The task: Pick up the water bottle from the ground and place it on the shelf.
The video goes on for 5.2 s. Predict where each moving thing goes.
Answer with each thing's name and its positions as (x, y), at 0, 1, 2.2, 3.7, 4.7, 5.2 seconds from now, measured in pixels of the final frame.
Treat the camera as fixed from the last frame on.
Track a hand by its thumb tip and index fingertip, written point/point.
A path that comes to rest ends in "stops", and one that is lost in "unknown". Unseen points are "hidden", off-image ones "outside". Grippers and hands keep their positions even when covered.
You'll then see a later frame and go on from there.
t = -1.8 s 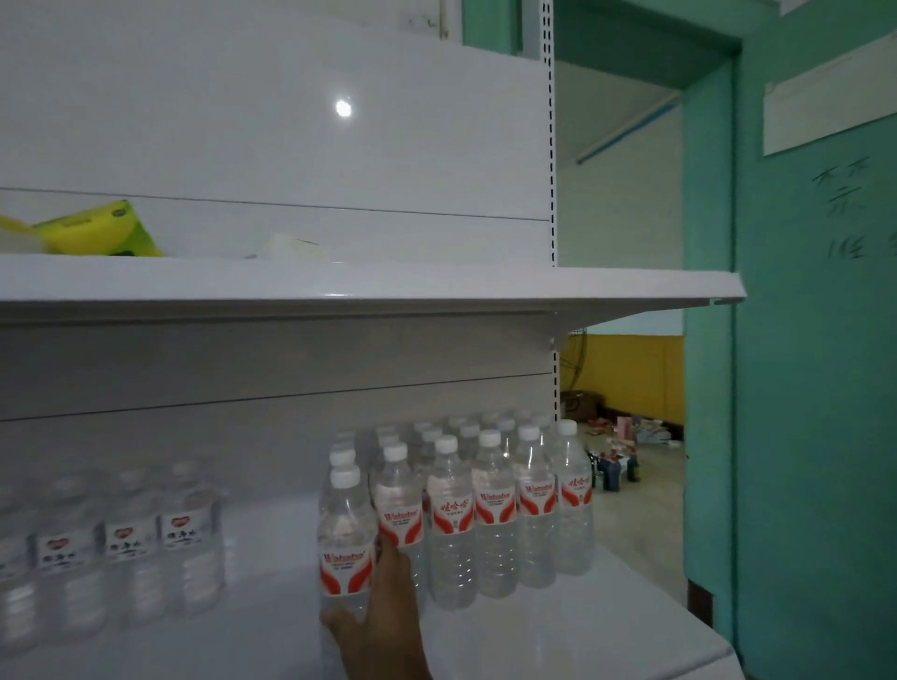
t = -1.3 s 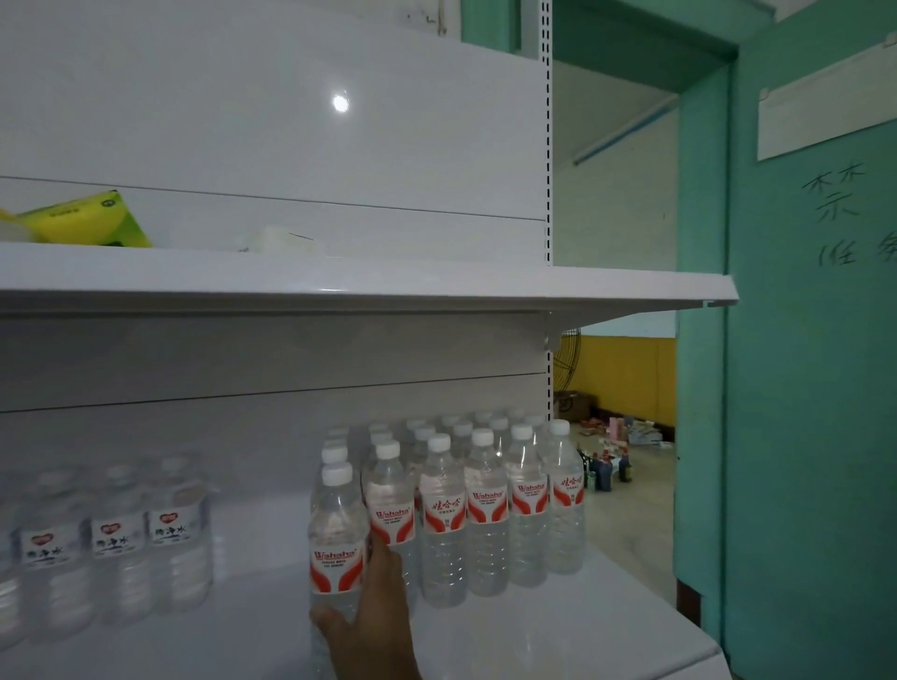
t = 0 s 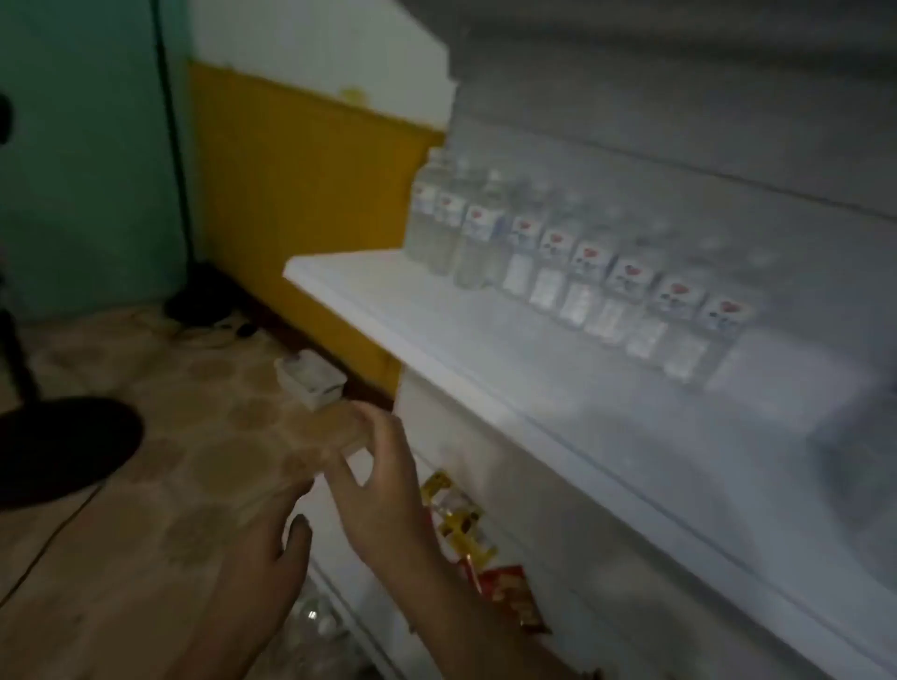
white-label water bottle with heart logo: hidden outside outside (557, 286) (516, 239) (514, 239)

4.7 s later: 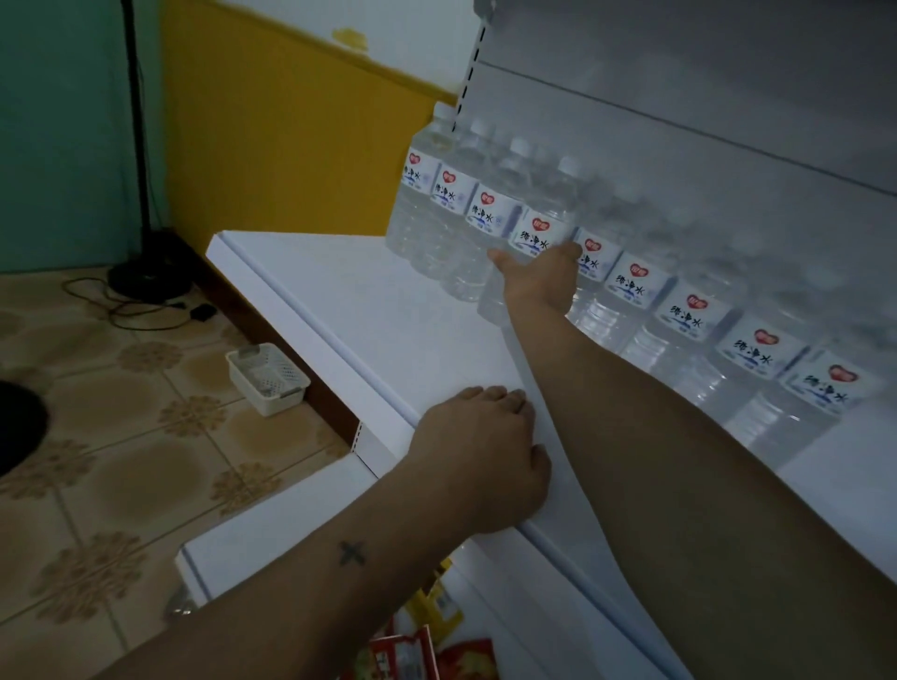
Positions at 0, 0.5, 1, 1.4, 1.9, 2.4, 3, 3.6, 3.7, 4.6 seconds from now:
white-label water bottle with heart logo: outside outside outside outside outside outside outside (314, 92) (484, 111) (595, 303)
left hand: (550, 439)/(537, 388) (537, 425)/(534, 389) outside outside outside outside outside (214, 300)/(206, 60) (387, 323)/(423, 45) (574, 443)/(563, 391)
right hand: (489, 245)/(556, 250) (475, 280)/(542, 269) outside outside outside outside outside (214, 5)/(318, 38) (427, 28)/(501, 49) (598, 291)/(622, 276)

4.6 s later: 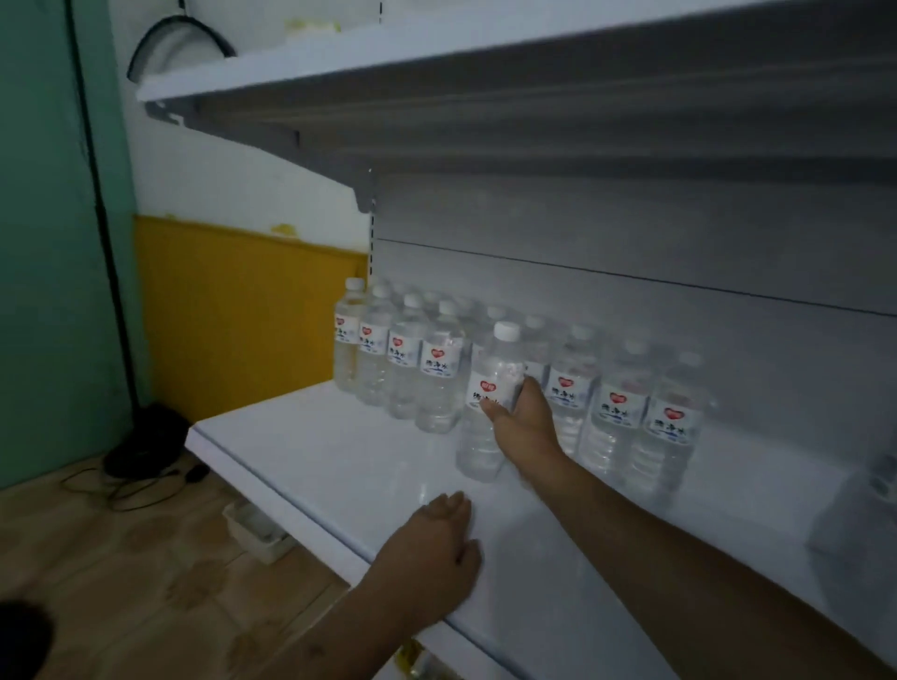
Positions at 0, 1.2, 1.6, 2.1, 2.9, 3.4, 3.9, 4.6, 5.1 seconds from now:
white-label water bottle with heart logo: (489, 404) hidden hidden hidden hidden hidden (475, 379) stops
white-label water bottle with heart logo: hidden hidden hidden hidden outside outside (416, 516) (601, 524) (524, 414)
left hand: (477, 529)/(471, 486) outside unknown
right hand: (480, 399)/(499, 381) outside unknown

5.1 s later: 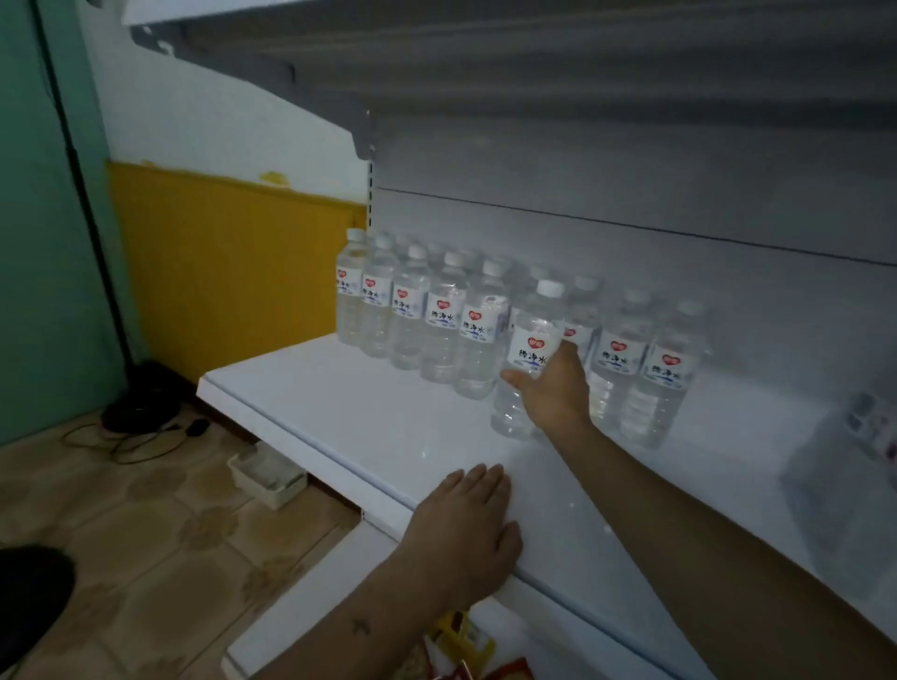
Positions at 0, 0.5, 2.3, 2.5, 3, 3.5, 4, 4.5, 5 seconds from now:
white-label water bottle with heart logo: (530, 362) (519, 344) hidden hidden hidden (517, 345) stops
white-label water bottle with heart logo: hidden hidden outside outside outside (183, 660) (707, 514) (737, 503) (599, 378)
left hand: (517, 517)/(510, 461) (508, 514)/(503, 465) outside outside outside outside/(185, 648) (655, 642)/(662, 462) (707, 577)/(678, 469) (623, 570)/(586, 518)
right hand: (502, 368)/(543, 350) (490, 359)/(538, 335) outside outside outside (149, 667)/(201, 595) (648, 521)/(685, 429) (682, 497)/(728, 438) (575, 376)/(604, 349)

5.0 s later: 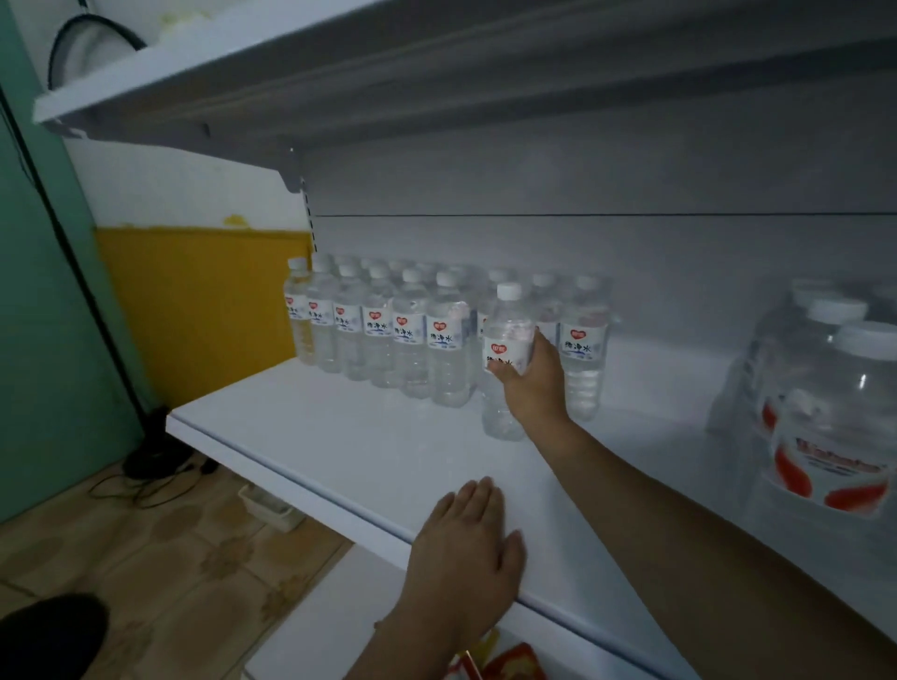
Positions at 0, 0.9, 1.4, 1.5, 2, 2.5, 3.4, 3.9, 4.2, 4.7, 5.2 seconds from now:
white-label water bottle with heart logo: (507, 362) (490, 350) stops
white-label water bottle with heart logo: outside outside outside outside outside outside outside (170, 557) (491, 468) (700, 525) (558, 392)
left hand: (518, 532)/(500, 492) (490, 543)/(483, 533) outside outside outside outside outside (164, 612)/(159, 532) (459, 542)/(490, 445) (644, 559)/(697, 497) (507, 566)/(515, 516)
right hand: (486, 363)/(515, 334) (469, 407)/(492, 384) outside outside outside outside outside (140, 620)/(198, 530) (455, 529)/(492, 459) (639, 583)/(687, 492) (516, 412)/(579, 394)

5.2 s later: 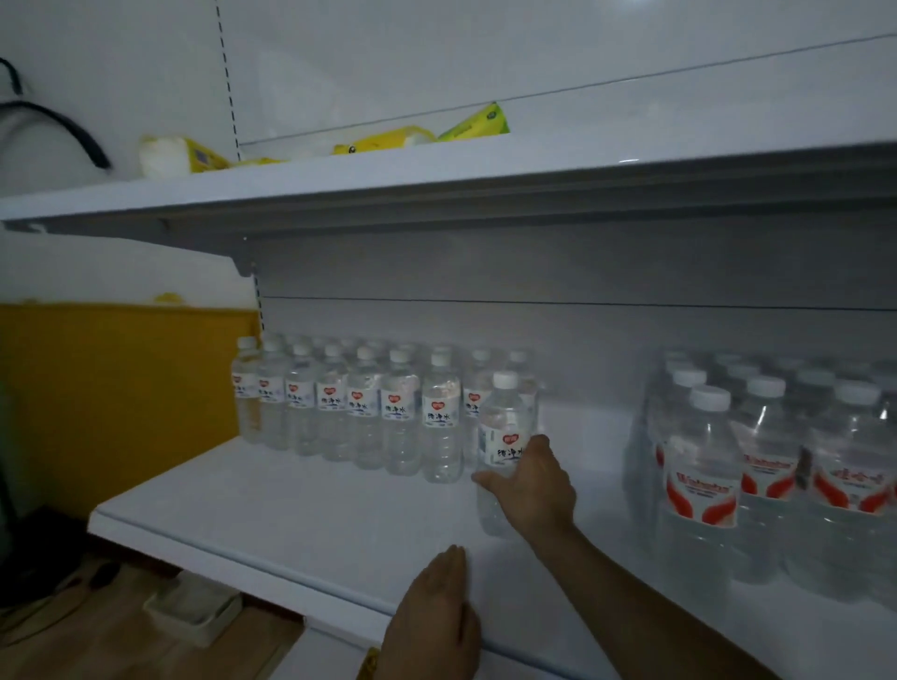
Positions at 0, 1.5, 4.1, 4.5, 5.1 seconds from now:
white-label water bottle with heart logo: (503, 451) hidden (480, 423) stops
white-label water bottle with heart logo: hidden hidden (164, 550) (355, 521) (548, 491)
left hand: (474, 617)/(476, 570) outside (93, 664)/(104, 557) unknown
right hand: (470, 473)/(521, 452) outside unknown

